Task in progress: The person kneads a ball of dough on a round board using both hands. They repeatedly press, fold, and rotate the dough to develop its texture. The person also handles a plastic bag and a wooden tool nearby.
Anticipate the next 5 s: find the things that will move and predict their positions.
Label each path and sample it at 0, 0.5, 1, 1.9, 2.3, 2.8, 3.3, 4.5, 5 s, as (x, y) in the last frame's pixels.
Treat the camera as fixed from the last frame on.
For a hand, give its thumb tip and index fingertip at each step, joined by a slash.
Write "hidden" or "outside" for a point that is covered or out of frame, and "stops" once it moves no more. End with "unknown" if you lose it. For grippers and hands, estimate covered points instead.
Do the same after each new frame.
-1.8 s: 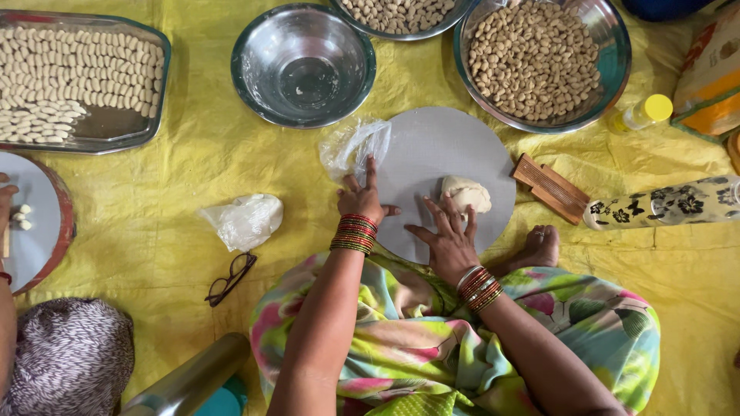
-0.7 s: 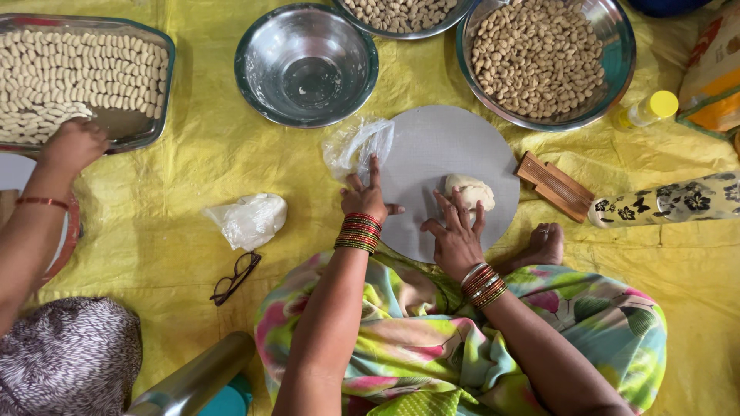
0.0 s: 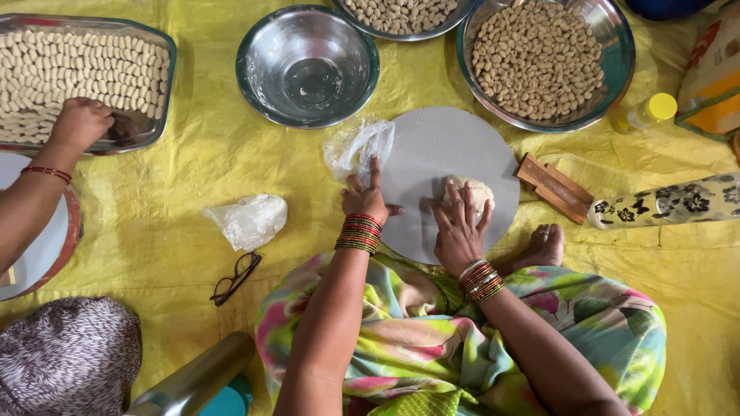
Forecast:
ball of pale dough: (469, 196) (469, 196) (469, 196) (469, 196) (469, 196) (469, 196) (469, 196) (455, 197) (456, 165)
right hand: (447, 237)/(432, 203) (437, 197)/(422, 176) (445, 196)/(424, 180) (447, 187)/(426, 145) (441, 175)/(435, 140) (433, 161)/(444, 162) (407, 131)/(414, 127) (430, 199)/(439, 160) (444, 136)/(450, 151)

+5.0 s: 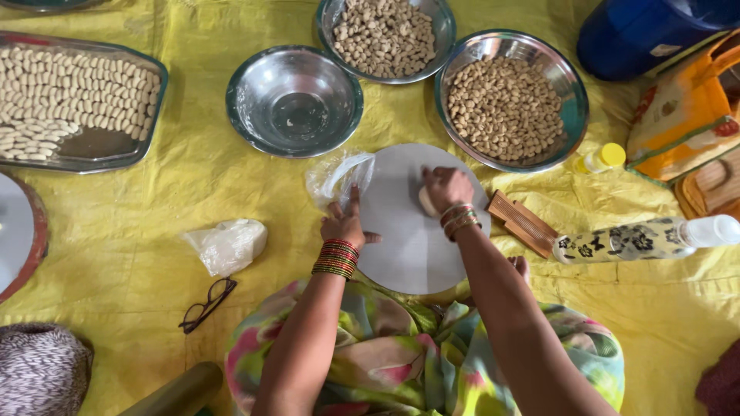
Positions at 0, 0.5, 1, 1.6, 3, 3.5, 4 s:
ball of pale dough: (437, 198) (566, 210) (407, 218) (417, 177) (439, 190) (504, 175) (422, 212)
right hand: (425, 170)/(430, 184) (562, 216)/(573, 199) (400, 239)/(411, 211) (404, 158)/(413, 163) (438, 159)/(439, 174) (555, 194)/(530, 170) (424, 218)/(436, 201)

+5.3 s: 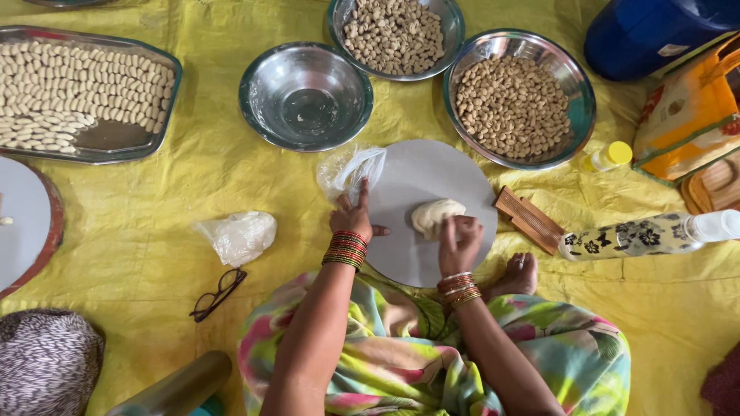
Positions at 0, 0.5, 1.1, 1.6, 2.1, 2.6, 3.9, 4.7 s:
ball of pale dough: (437, 218) (427, 193) (453, 209) (526, 192) (431, 211) (432, 171) (443, 211) (442, 179)
right hand: (446, 215)/(453, 213) (410, 184)/(415, 189) (474, 176)/(467, 184) (509, 240)/(524, 198) (437, 207)/(445, 193) (409, 154)/(419, 165) (454, 191)/(470, 172) (433, 153)/(438, 163)

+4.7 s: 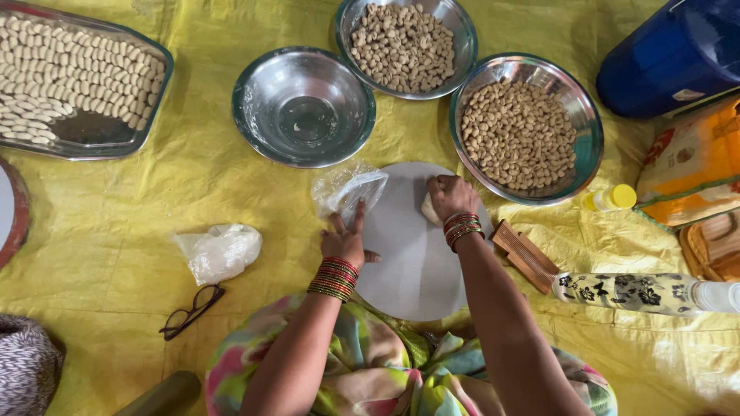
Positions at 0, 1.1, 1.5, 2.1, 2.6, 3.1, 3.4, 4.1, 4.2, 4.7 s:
ball of pale dough: (439, 206) (417, 259) (426, 220) (459, 241) (426, 237) (412, 230) (418, 225) (417, 238) (414, 249) (406, 275)
right hand: (432, 179)/(436, 189) (399, 253)/(418, 240) (429, 191)/(430, 195) (506, 248)/(482, 223) (429, 253)/(441, 231) (399, 220)/(422, 210) (414, 202)/(416, 208) (406, 226)/(413, 220) (405, 249)/(412, 235) (387, 275)/(397, 264)

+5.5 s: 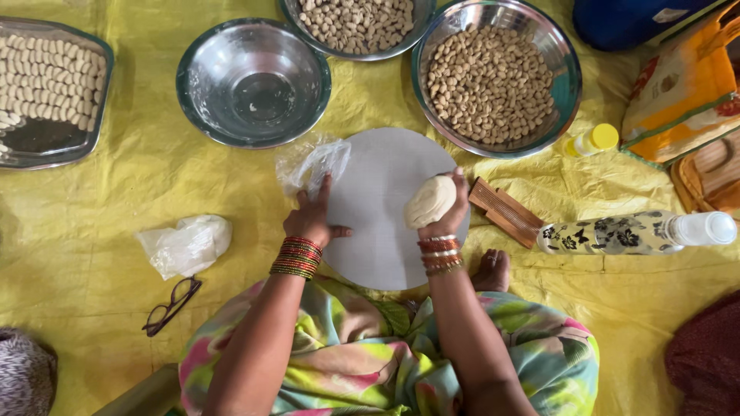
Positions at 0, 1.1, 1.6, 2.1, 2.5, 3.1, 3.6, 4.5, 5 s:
ball of pale dough: (430, 202) (398, 201) (422, 171) (414, 215) (408, 229) (414, 187) (402, 211) (370, 224) (376, 218)
right hand: (464, 172)/(450, 172) (347, 188)/(363, 195) (446, 130)/(446, 136) (411, 212)/(412, 221) (394, 243)/(396, 229) (411, 154)/(410, 172) (388, 205)/(397, 201) (366, 224)/(374, 214) (370, 189)/(371, 195)

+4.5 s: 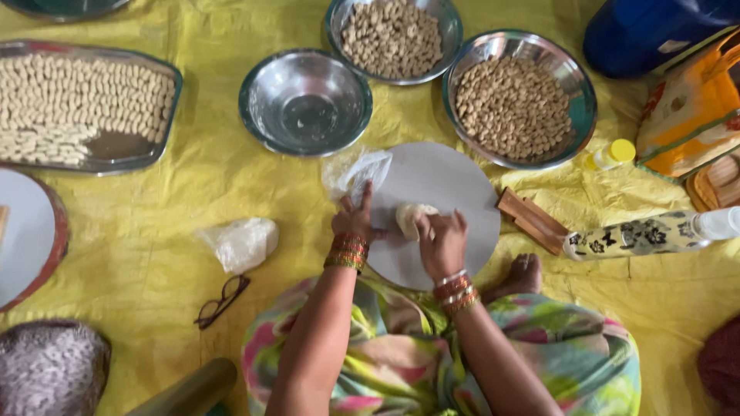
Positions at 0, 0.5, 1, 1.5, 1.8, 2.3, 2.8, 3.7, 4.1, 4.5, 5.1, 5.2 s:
ball of pale dough: (416, 221) (416, 219) (446, 205) (434, 227) (428, 198) (479, 219) (426, 211) (438, 169) (438, 221) (416, 210) (418, 189) (422, 201)
right hand: (414, 220)/(420, 211) (412, 191)/(411, 198) (464, 178)/(453, 186) (416, 223)/(425, 213) (416, 172)/(419, 180) (526, 198)/(507, 202) (424, 215)/(424, 207) (442, 134)/(443, 142) (449, 227)/(442, 225) (394, 199)/(409, 196) (411, 156)/(414, 164) (419, 180)/(421, 183)

